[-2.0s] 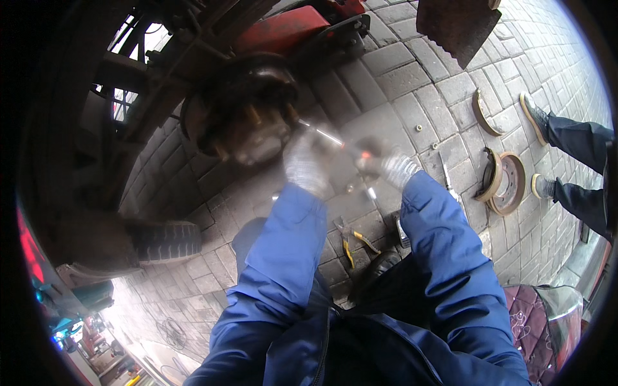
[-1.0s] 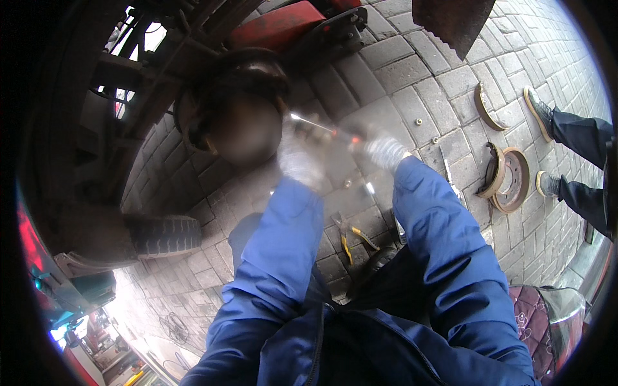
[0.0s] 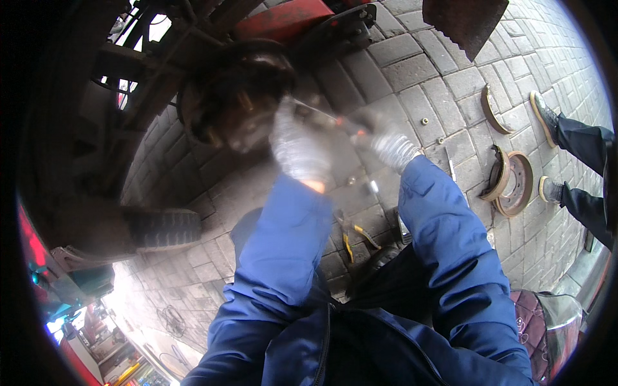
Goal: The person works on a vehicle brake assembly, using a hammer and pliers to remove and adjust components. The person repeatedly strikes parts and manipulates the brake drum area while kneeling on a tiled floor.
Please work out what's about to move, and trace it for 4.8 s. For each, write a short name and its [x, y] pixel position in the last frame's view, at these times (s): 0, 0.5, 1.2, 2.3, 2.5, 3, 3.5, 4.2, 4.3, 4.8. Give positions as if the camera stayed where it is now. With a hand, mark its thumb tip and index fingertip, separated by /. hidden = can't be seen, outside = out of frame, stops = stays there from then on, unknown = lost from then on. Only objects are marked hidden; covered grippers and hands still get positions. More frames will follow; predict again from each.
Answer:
screwdriver with black and orange handle: [340, 122] [327, 110] [316, 95] [315, 87] [313, 85] [312, 85] [317, 82] stops
left hand: [288, 100]/[298, 103] [260, 86]/[273, 83] [240, 107]/[212, 94] [250, 80]/[217, 50] [248, 79]/[216, 50] [245, 78]/[218, 52] unknown
right hand: [352, 141]/[351, 118] [343, 130]/[341, 106] [336, 117]/[335, 93] [331, 103]/[335, 75] [330, 99]/[335, 72] [320, 99]/[321, 78] [332, 98]/[337, 80] [336, 104]/[340, 82] [334, 105]/[337, 83] [332, 97]/[335, 84]

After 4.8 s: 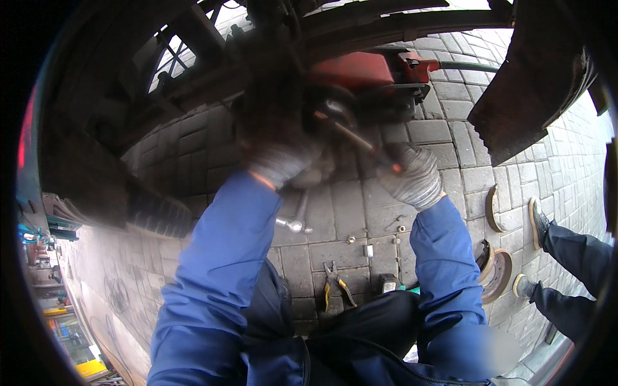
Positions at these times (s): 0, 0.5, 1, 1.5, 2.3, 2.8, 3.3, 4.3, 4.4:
screwdriver with black and orange handle: [373, 151] [371, 150] [376, 158] [375, 157] [372, 160] [351, 170] [357, 181] [348, 169] [348, 170]
left hand: [321, 120]/[306, 81] [318, 120]/[309, 81] [320, 119]/[304, 75] [370, 169]/[370, 169] [370, 149]/[387, 151] [358, 157]/[369, 174] [364, 181]/[362, 194] [349, 159]/[355, 172] [350, 157]/[356, 172]
right hand: [379, 167]/[386, 156] [379, 169]/[384, 153] [391, 181]/[394, 163] [392, 182]/[395, 162] [383, 189]/[389, 172] [353, 214]/[375, 197] [349, 220]/[359, 205] [353, 189]/[343, 180] [353, 191]/[343, 181]

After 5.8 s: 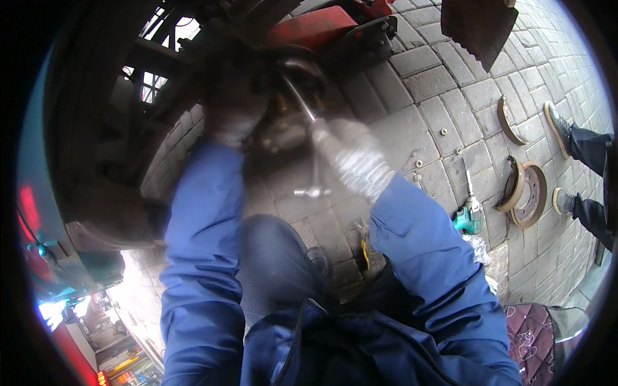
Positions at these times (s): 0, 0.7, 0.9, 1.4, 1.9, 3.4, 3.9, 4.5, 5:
screwdriver with black and orange handle: [315, 122] [317, 116] [329, 114] [318, 133] [318, 127] [334, 116] [325, 112] [332, 102] [348, 93]
left hand: [263, 80]/[260, 62] [254, 79]/[262, 66] [256, 79]/[262, 66] [263, 79]/[263, 64] [268, 74]/[259, 48] [251, 70]/[242, 53] [327, 96]/[344, 106] [333, 89]/[345, 95] [333, 84]/[343, 90]
right hand: [316, 121]/[319, 137] [320, 119]/[328, 128] [328, 120]/[336, 130] [318, 136]/[314, 149] [322, 131]/[319, 146] [337, 137]/[343, 114] [322, 123]/[335, 116] [325, 120]/[340, 116] [319, 95]/[348, 70]

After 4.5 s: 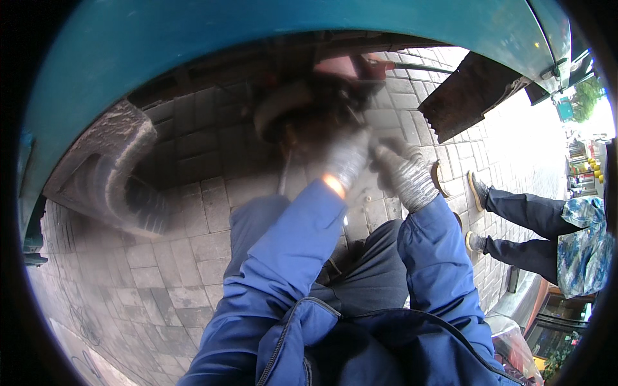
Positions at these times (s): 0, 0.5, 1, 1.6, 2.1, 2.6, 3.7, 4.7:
screwdriver with black and orange handle: [369, 138] [366, 134] [348, 138] [309, 162] [310, 166] [317, 174] [320, 145] hidden
yellow-handled pliers: [319, 257] [319, 257] [319, 257] [314, 259] [341, 230] [358, 160] [366, 154] [362, 140]
left hand: [368, 129]/[370, 135] [360, 123]/[361, 130] [348, 134]/[346, 136] [307, 147]/[311, 150] [321, 154]/[321, 155] [333, 158]/[333, 158] [342, 128]/[347, 128] [344, 125]/[359, 126]
right hand: [378, 149]/[374, 149] [401, 137]/[402, 126] [383, 186]/[376, 186] [321, 254]/[322, 252] [341, 225]/[344, 219] [365, 165]/[361, 147] [333, 199]/[365, 131] [343, 191]/[374, 135]

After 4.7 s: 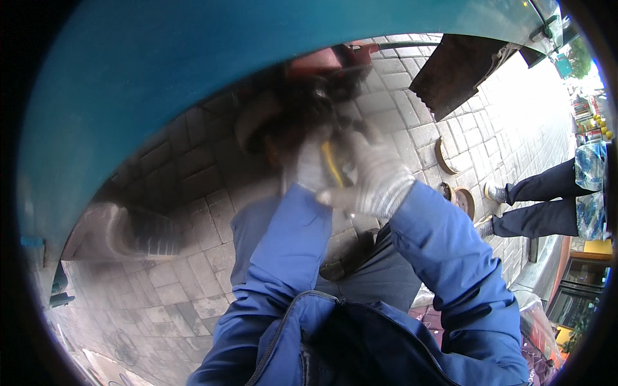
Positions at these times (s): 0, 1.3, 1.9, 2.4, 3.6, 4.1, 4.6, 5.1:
screwdriver with black and orange handle: hidden hidden hidden [333, 170] [339, 193] [367, 240] [367, 240] hidden
yellow-handled pliers: [336, 145] [342, 123] [350, 120] [352, 147] [372, 161] [370, 175] [381, 180] [369, 180]
left hand: [323, 126]/[340, 124] [313, 117]/[333, 112] [332, 122]/[349, 126] [331, 126]/[338, 131] [314, 173]/[304, 164] [297, 176]/[289, 180] [288, 124]/[256, 132] [281, 120]/[236, 128]
right hand: [329, 197]/[355, 131] [330, 195]/[360, 137] [346, 182]/[354, 140] [347, 180]/[346, 149] [365, 196]/[346, 170] [364, 205]/[350, 188] [373, 203]/[359, 192] [369, 208]/[357, 194]

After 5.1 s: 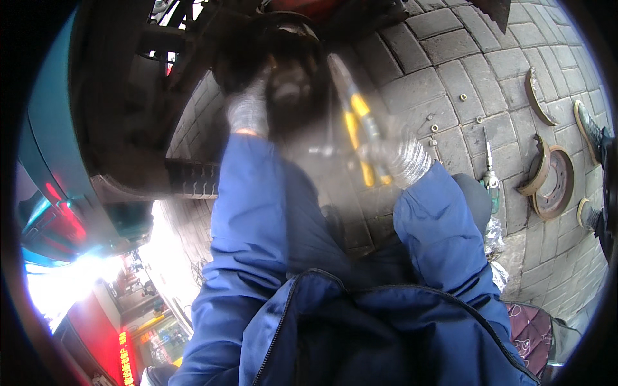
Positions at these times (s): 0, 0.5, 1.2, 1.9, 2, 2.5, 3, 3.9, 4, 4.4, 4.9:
yellow-handled pliers: [355, 116] [351, 67] [338, 54] [289, 95] [286, 93] [287, 86] [286, 82] [310, 76] [310, 75] [312, 77] [297, 79]
left hand: [265, 66]/[241, 83] [229, 87]/[256, 86] [247, 78]/[262, 87] [282, 88]/[286, 86] [282, 89]/[283, 87] [278, 82]/[273, 85] [272, 73]/[280, 77] [282, 73]/[305, 70] [281, 72]/[307, 69] [276, 79]/[310, 54] [282, 74]/[320, 61]
right hand: [356, 154]/[349, 135] [334, 83]/[339, 79] [317, 68]/[334, 66] [290, 129]/[284, 110] [292, 120]/[285, 106] [319, 95]/[279, 89] [311, 77]/[276, 88] [342, 87]/[348, 78] [339, 85]/[346, 75] [332, 83]/[342, 78] [269, 109]/[316, 56]

